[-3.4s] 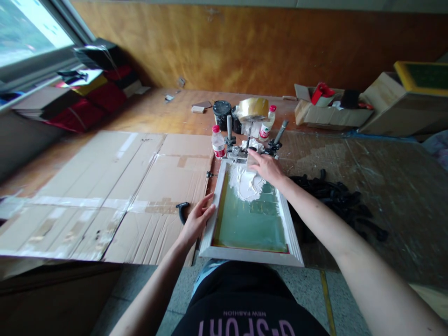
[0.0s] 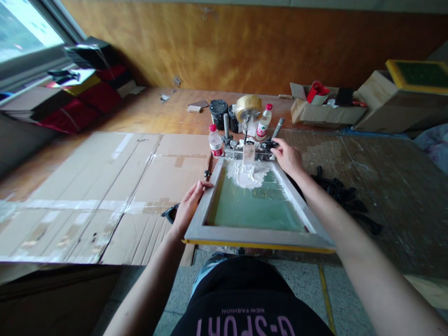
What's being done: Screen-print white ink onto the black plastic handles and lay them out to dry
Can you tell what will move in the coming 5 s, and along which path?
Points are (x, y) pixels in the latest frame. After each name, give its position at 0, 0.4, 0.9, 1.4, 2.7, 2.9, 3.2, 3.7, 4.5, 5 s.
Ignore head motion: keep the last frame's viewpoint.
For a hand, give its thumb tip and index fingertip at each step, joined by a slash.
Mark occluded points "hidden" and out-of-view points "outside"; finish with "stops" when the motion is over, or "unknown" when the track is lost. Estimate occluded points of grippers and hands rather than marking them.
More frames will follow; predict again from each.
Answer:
screen-printing frame with green mesh: (252, 201) (265, 159) (265, 159) (265, 159) (246, 206) (245, 206) (244, 205) (244, 207) (265, 157) (265, 157)
small ink squeegee: (249, 153) (249, 153) (249, 153) (249, 153) (245, 166) (242, 174) (241, 184) (239, 197) (254, 145) (254, 145)
black plastic handle: hidden (247, 188) (157, 230) (164, 225) stops
black plastic handle: hidden hidden hidden (260, 191) hidden hidden hidden hidden (250, 189) (173, 235)
left hand: (204, 184)/(212, 186) (225, 183)/(233, 186) (166, 226)/(170, 235) (189, 188)/(186, 198) (216, 209)/(214, 201) (216, 209)/(215, 201) (216, 209)/(215, 201) (217, 208)/(215, 201) (212, 173)/(222, 172) (167, 230)/(178, 232)
right hand: (271, 152)/(271, 143) (250, 195)/(249, 191) (304, 213)/(299, 208) (263, 183)/(266, 191) (248, 171)/(245, 162) (245, 176)/(246, 170) (248, 184)/(248, 185) (248, 195)/(246, 195) (256, 192)/(255, 187) (295, 197)/(297, 200)

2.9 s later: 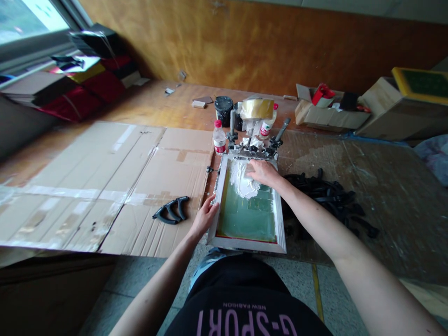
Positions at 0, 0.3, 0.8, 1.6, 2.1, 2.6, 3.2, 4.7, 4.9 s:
screen-printing frame with green mesh: (248, 203) (247, 202) (247, 203) (276, 153) (276, 153) (276, 153) (256, 203) (281, 151) (276, 153)
small ink squeegee: (250, 170) (248, 179) (247, 191) (266, 140) stops
black plastic handle: hidden hidden hidden (253, 186) (167, 226) (161, 221) stops
left hand: (218, 204)/(217, 196) (218, 204)/(217, 196) (219, 203)/(217, 197) (218, 167)/(226, 168) (168, 222)/(178, 226) unknown
right hand: (248, 174)/(249, 168) (251, 182)/(250, 182) (250, 192)/(248, 192) (258, 191)/(257, 185) (296, 197)/(297, 201) (260, 192)/(255, 187) (282, 172)/(280, 164) (269, 178)/(269, 171) (255, 191)/(253, 187)

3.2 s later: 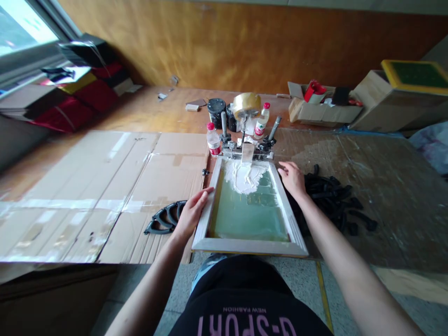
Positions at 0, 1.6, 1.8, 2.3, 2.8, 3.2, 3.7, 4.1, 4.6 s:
screen-printing frame with green mesh: (248, 203) (267, 151) (263, 153) (263, 153) (263, 153) (267, 151) (246, 204) stops
small ink squeegee: (247, 152) (247, 152) (247, 152) (247, 152) (247, 152) (247, 152) (247, 152) (240, 184) (240, 188)
black plastic handle: hidden (248, 187) (246, 187) (153, 241) (156, 232) (147, 236) stops
left hand: (208, 192)/(212, 189) (195, 151)/(210, 152) (219, 178)/(226, 180) (159, 238)/(170, 237) (158, 217)/(159, 223) (194, 146)/(209, 160) (214, 202)/(212, 193) stops
right hand: (276, 170)/(274, 162) (265, 178)/(264, 170) (251, 191)/(249, 187) (284, 187)/(288, 188) (273, 185)/(273, 184) (250, 191)/(242, 187) (270, 164)/(270, 152) (251, 187)/(246, 189) (247, 191)/(243, 192)

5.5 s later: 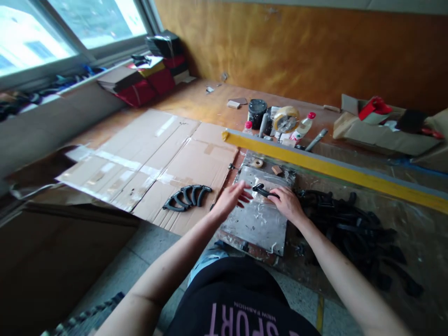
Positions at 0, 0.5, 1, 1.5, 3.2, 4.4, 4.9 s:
screen-printing frame with green mesh: (322, 165) (322, 165) (322, 165) (322, 165) (322, 165) (322, 165) (298, 170)
black plastic handle: (201, 195) (199, 191) (196, 187) (210, 190) stops
black plastic handle: (193, 196) (193, 196) (184, 192) (186, 185) (199, 121) (208, 126) (208, 126)
black plastic handle: (185, 198) (185, 198) (177, 198) (179, 186) (194, 119) (203, 125) (203, 125)
black plastic handle: (178, 201) (178, 201) (169, 202) (171, 186) (189, 116) (198, 124) (198, 124)
black plastic handle: (171, 206) (171, 206) (164, 207) (165, 188) (185, 116) (193, 124) (193, 124)
black plastic handle: (263, 191) (155, 214) (146, 208) (144, 181) (180, 113) (188, 124) (188, 124)
black plastic handle: hidden hidden hidden hidden hidden (290, 201) (266, 190)
left hand: (245, 178)/(251, 185) (168, 215)/(175, 221) (170, 213)/(174, 221) (165, 194)/(166, 200) (203, 134)/(198, 127) (209, 185)/(207, 181) (231, 146)/(240, 149)
right hand: (268, 197)/(268, 196) (190, 207)/(191, 201) (189, 198)/(193, 196) (187, 200)/(189, 191) (187, 212)/(188, 198) (290, 207)/(288, 202) (263, 196)/(265, 184)

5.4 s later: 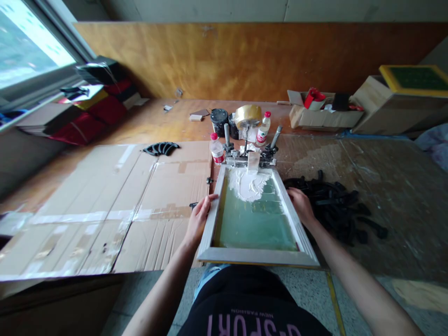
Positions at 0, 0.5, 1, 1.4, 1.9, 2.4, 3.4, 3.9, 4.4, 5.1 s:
screen-printing frame with green mesh: (254, 213) (249, 213) (250, 214) (256, 204) (260, 169) (260, 169) (254, 211) (257, 202) (256, 203) (249, 212)
small ink squeegee: (253, 161) (250, 182) (248, 200) (253, 156) (253, 156) (253, 156) (253, 156) (253, 156) (253, 156) (244, 197)
black plastic handle: hidden hidden hidden hidden (241, 198) (185, 218) (181, 216) stops
left hand: (210, 199)/(217, 197) (220, 209)/(218, 202) (220, 209)/(217, 202) (206, 189)/(214, 185) (234, 204)/(241, 207) (188, 216)/(188, 231) (210, 199)/(216, 196) (206, 185)/(216, 186) (208, 185)/(216, 189) (219, 209)/(217, 201)
right hand: (283, 187)/(282, 182) (253, 186)/(250, 186) (252, 198)/(247, 199) (274, 157)/(274, 147) (244, 209)/(244, 206) (289, 202)/(294, 207) (279, 180)/(276, 175) unknown

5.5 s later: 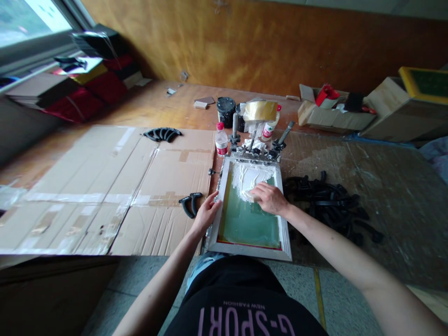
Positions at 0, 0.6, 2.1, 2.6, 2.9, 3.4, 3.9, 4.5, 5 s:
screen-printing frame with green mesh: (251, 207) (289, 159) (278, 164) (276, 169) (253, 207) (250, 206) (251, 207) (284, 174) (274, 162)
small ink squeegee: (253, 193) (266, 145) (266, 145) (266, 145) (266, 145) (253, 188) (255, 193) (262, 145) (262, 145)
black plastic handle: hidden hidden (280, 190) (250, 189) hidden hidden hidden (255, 190) (211, 210)
left hand: (221, 201)/(218, 193) (209, 155)/(221, 155) (198, 173)/(202, 177) (210, 151)/(221, 158) (218, 191)/(222, 189) (222, 201)/(220, 194) (222, 200)/(220, 194) (208, 157)/(220, 159) (210, 208)/(220, 214)
right hand: (253, 194)/(248, 193) (278, 177)/(278, 174) (279, 195)/(279, 189) (257, 195)/(254, 188) (285, 169)/(287, 159) (257, 189)/(252, 191) (251, 193)/(248, 192) (275, 180)/(274, 175) (253, 209)/(249, 207)

